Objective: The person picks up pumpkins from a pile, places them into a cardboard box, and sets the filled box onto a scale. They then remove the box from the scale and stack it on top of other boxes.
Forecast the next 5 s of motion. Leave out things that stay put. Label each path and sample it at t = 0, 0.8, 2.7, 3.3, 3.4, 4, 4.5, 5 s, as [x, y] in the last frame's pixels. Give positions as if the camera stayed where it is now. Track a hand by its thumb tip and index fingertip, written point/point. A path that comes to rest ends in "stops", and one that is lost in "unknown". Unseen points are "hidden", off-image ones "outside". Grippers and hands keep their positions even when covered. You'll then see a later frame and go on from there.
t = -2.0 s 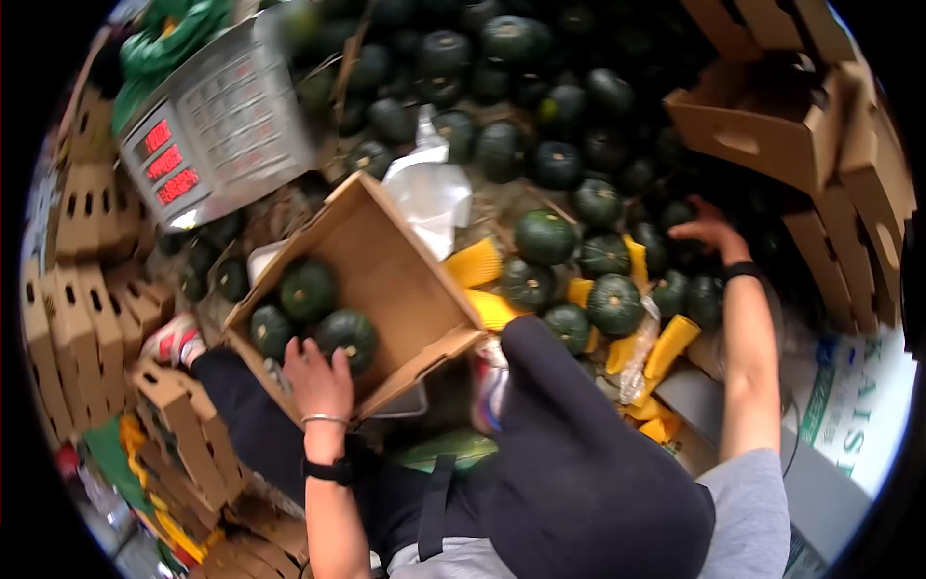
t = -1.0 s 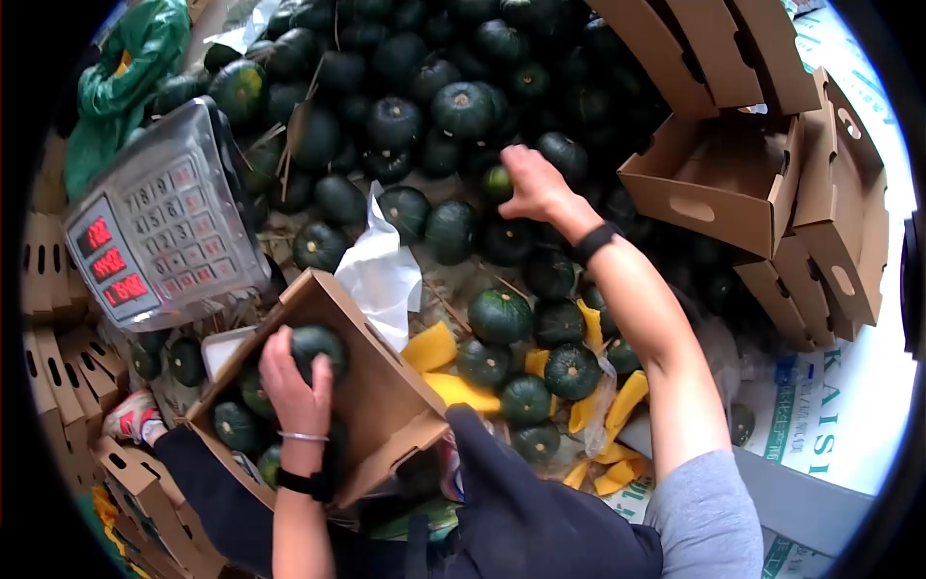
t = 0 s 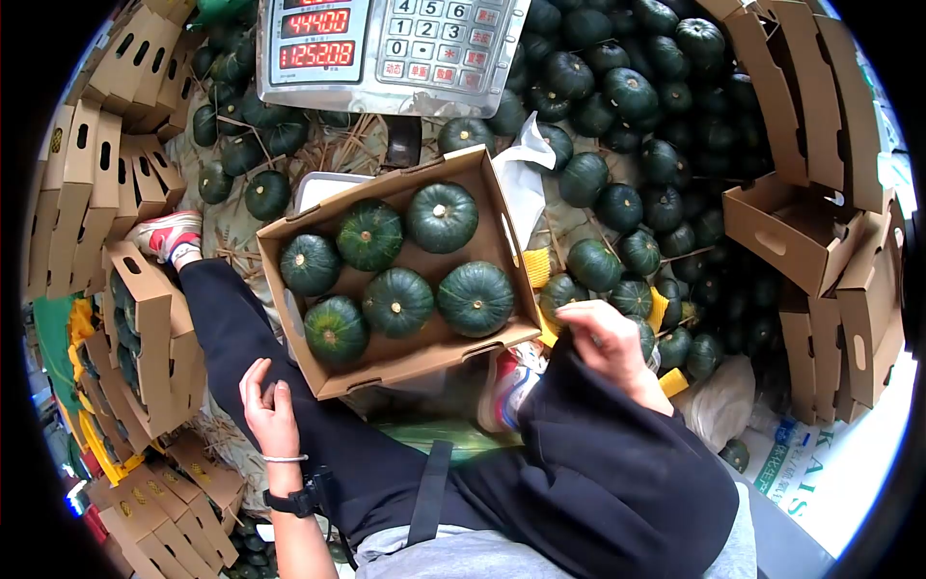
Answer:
cardboard box: [398, 272] [394, 318] hidden hidden hidden [132, 318] stops
cardboard box: [872, 304] hidden [891, 308] [672, 122] [506, 94] [376, 253] stops
dark green pumpkin: [398, 303] [389, 365] hidden hidden hidden hidden hidden hidden
dark green pumpkin: [441, 217] [416, 256] hidden hidden hidden hidden hidden hidden
dark green pumpkin: [475, 298] [476, 354] hidden hidden hidden hidden hidden hidden
dark green pumpkin: [630, 342] [630, 342] [630, 342] [626, 340] [625, 339] [621, 337] [481, 301] [289, 247]
left hand: [278, 386]/[267, 361] [291, 384]/[295, 380] [125, 338]/[109, 321] [244, 313]/[151, 225] [330, 411]/[458, 383] [421, 347]/[433, 330] [471, 277]/[483, 254] [276, 236]/[263, 224]
right hand: [576, 330]/[565, 314] [516, 310]/[512, 271] [853, 292]/[871, 299] [727, 355]/[744, 357] [661, 379]/[668, 367] [615, 354]/[640, 309] [617, 295]/[635, 272] [666, 301]/[633, 280]

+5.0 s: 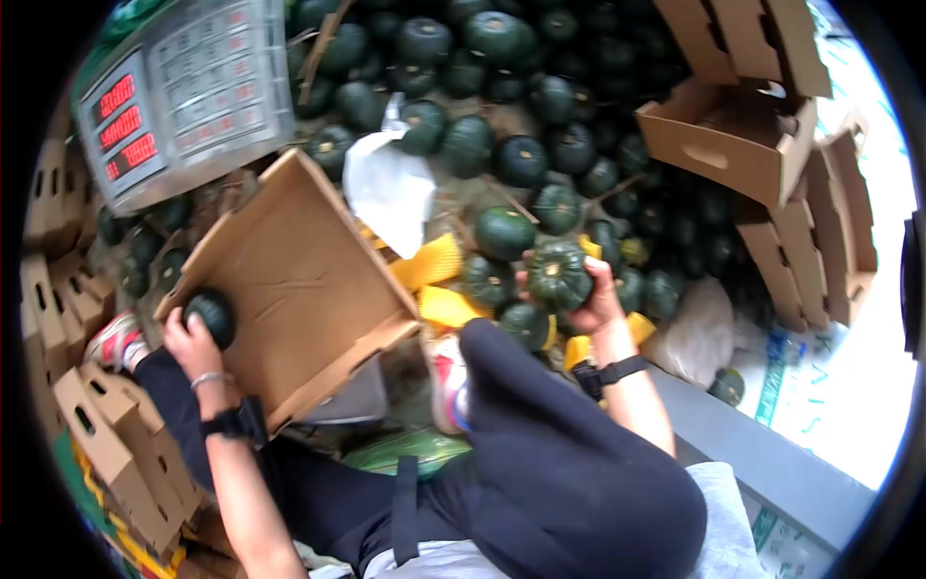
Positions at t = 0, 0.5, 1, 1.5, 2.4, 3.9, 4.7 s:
dark green pumpkin: [558, 275] [419, 299] [252, 288] [242, 268] [264, 269] stops
dark green pumpkin: [572, 148] [572, 148] [572, 148] [572, 148] [540, 119] [406, 79] [406, 79]
green pumpkin with yellow patch: hidden hidden hidden hidden hidden [468, 281] [301, 387]
dark green pumpkin: hidden hidden hidden hidden hidden [677, 279] [633, 288]
left hand: [191, 315]/[177, 307] [299, 301]/[298, 295] [299, 466]/[289, 445] [220, 383]/[197, 352] [357, 316]/[331, 263] [388, 288]/[416, 260] [255, 369]/[300, 342]
right hand: [590, 258]/[548, 242] [427, 292]/[399, 265] [273, 302]/[231, 280] [271, 278]/[275, 229] [545, 111]/[550, 89] [557, 276]/[543, 231] [639, 297]/[639, 265]

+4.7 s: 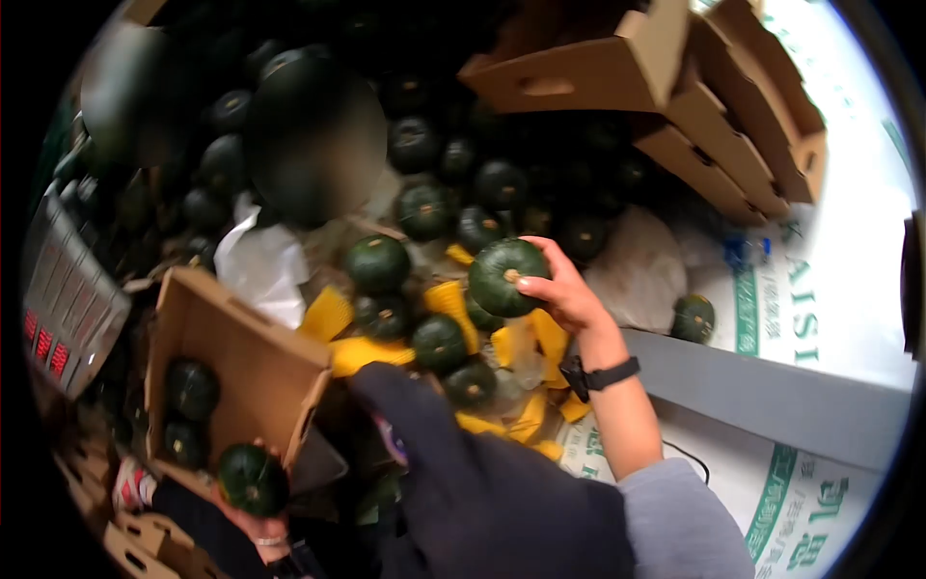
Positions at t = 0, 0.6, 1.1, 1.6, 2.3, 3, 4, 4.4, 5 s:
cardboard box: [236, 384] [236, 384] [236, 384] [236, 384] [236, 384] [236, 384] [249, 414] outside hidden
dark green pumpkin: [185, 443] [185, 443] [185, 443] [185, 443] [185, 443] [185, 443] [186, 475] hidden hidden
dark green pumpkin: [191, 388] [191, 388] [191, 388] [191, 388] [191, 388] [192, 393] [192, 432] hidden hidden
green pumpkin with yellow patch: [252, 479] [224, 471] [229, 468] [258, 470] hidden hidden [227, 513] hidden hidden
dark green pumpkin: [508, 276] [237, 421] [246, 419] [246, 419] [246, 419] [246, 419] [258, 461] hidden hidden
dark green pumpkin: hidden hidden [569, 227] [440, 311] [261, 456] [206, 340] [212, 362] hidden hidden
dark green pumpkin: hidden hidden hidden hidden [543, 294] [272, 381] [284, 408] hidden hidden
left hand: [212, 477]/[238, 441] [226, 487]/[203, 472] [224, 479]/[203, 459] [282, 406]/[303, 332] [235, 470]/[233, 429] [182, 361]/[178, 358] [224, 508]/[227, 504] unknown
right hand: [521, 282]/[519, 240] [245, 422]/[230, 395] [551, 236]/[569, 204] [545, 271]/[509, 249] [557, 305]/[551, 262] [327, 442]/[315, 434] [272, 367]/[259, 344] unknown

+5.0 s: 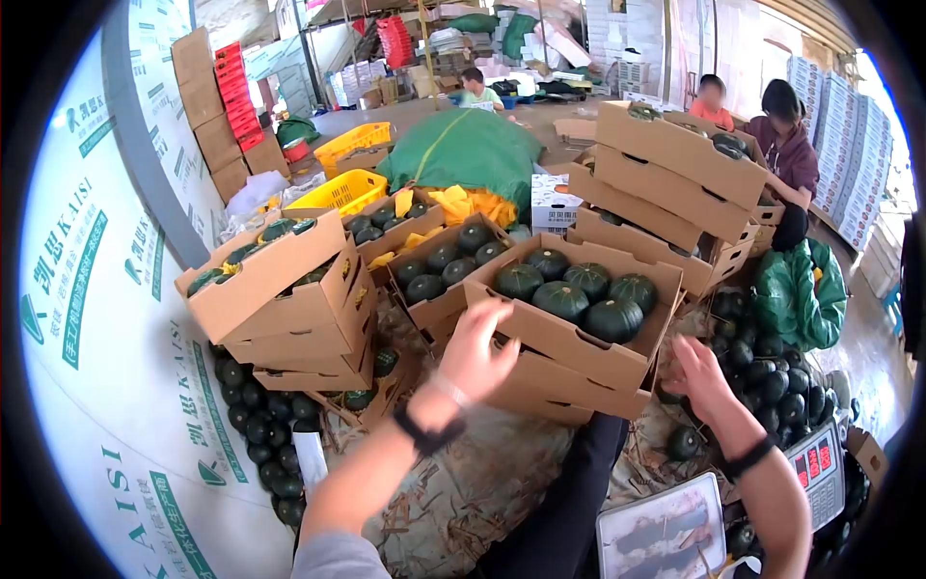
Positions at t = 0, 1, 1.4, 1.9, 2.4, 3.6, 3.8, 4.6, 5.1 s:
cardboard box: hidden hidden hidden hidden [637, 566] [655, 563] [655, 563] [660, 555] [686, 559]
dark green pumpkin: outside outside outside outside outside [684, 516] [688, 516] stops
dark green pumpkin: outside outside outside outside outside outside outside [711, 545] [711, 545]
left hand: [511, 343]/[505, 308] [701, 558]/[677, 562] [706, 541]/[689, 545] [789, 536]/[783, 522] [619, 550]/[629, 539] [687, 537]/[719, 512] [690, 528]/[720, 501] [652, 517]/[662, 503] [705, 550]/[717, 538]

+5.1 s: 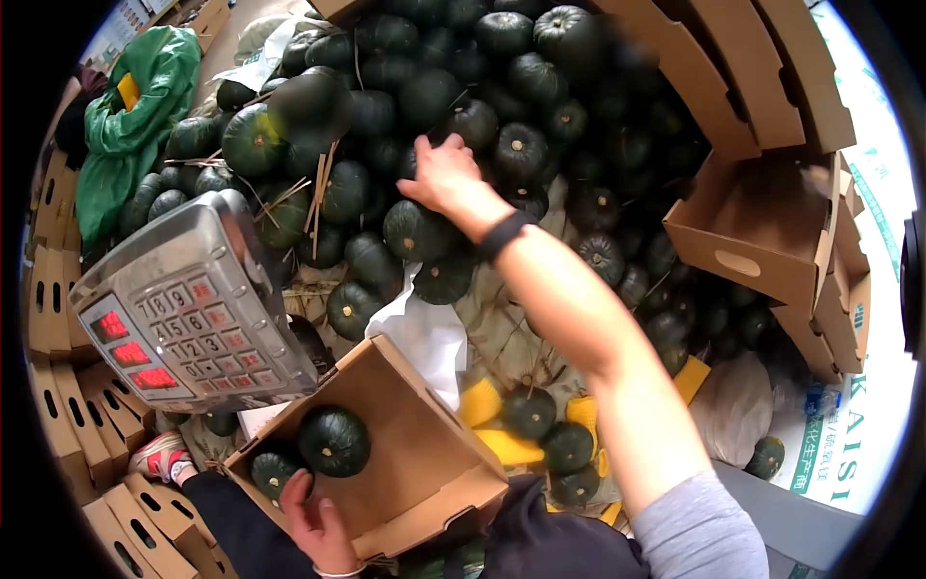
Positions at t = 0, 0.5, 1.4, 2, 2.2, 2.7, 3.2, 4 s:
dark green pumpkin: hidden [425, 103] [372, 509] [333, 529] [330, 542] [325, 520] stops
dark green pumpkin: hidden hidden [373, 111] [471, 266] [489, 424] [361, 509] [370, 487] [385, 495]
left hand: [320, 502]/[302, 478] [355, 477]/[351, 461] [316, 506]/[356, 476] [281, 531]/[307, 497] [288, 551]/[302, 514] [358, 535]/[305, 510] [393, 527]/[348, 494] [402, 509]/[373, 474]
right hand: [410, 182]/[432, 147] [435, 124]/[410, 75] [367, 130]/[366, 98] [520, 224]/[425, 232] [538, 365]/[442, 381] [388, 516]/[341, 501] [528, 467]/[526, 443] [571, 288]/[576, 245]

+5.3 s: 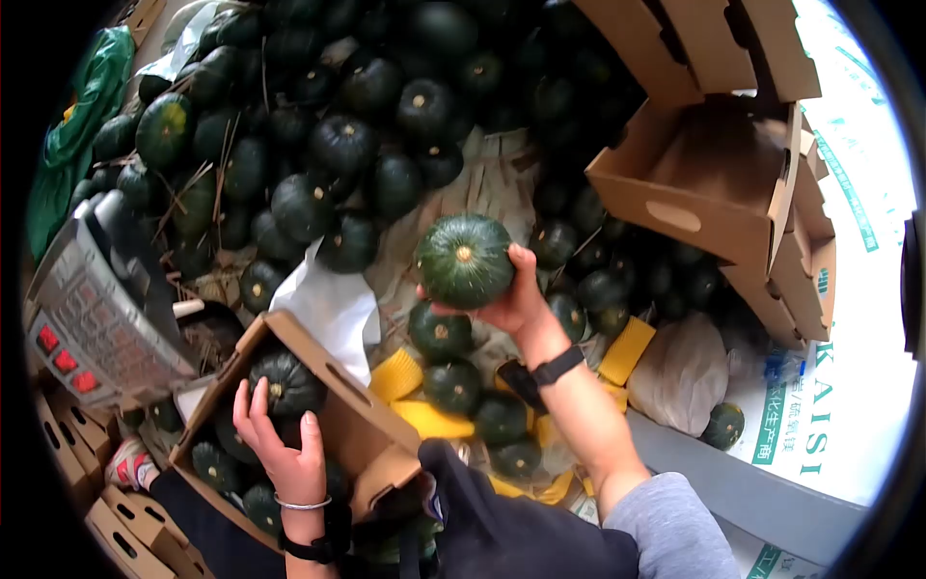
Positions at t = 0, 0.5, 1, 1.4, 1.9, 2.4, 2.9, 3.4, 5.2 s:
cardboard box: [297, 427] [297, 427] [297, 427] [297, 427] [297, 427] [288, 434] [280, 540] hidden hidden
dark green pumpkin: [217, 466] [217, 466] [217, 466] [217, 466] [217, 466] [218, 465] outside hidden hidden
dark green pumpkin: [236, 430] [236, 430] [236, 430] [236, 430] [236, 430] [246, 431] [235, 564] hidden hidden
dark green pumpkin: [263, 507] [263, 507] [263, 507] [263, 507] [263, 507] [270, 514] outside hidden hidden
dark green pumpkin: [330, 485] [330, 485] [330, 485] [330, 485] [330, 485] [312, 483] outside hidden hidden
dark ribbed pumpkin: [285, 385] [286, 382] [286, 382] [286, 382] [286, 382] [294, 376] [265, 511] hidden hidden
dark green pumpkin: [464, 261] [363, 508] [358, 497] [353, 486] [324, 481] [355, 438] outside hidden hidden
left hand: [308, 421]/[263, 381] [300, 484]/[332, 445] [315, 487]/[318, 450] [262, 556]/[260, 536] outside [302, 535]/[302, 522] outside unknown
right hand: [515, 235]/[444, 232] [380, 518]/[350, 439] [383, 520]/[347, 456] [376, 513]/[332, 427] [432, 432]/[410, 423] [362, 442]/[364, 410] outside unknown

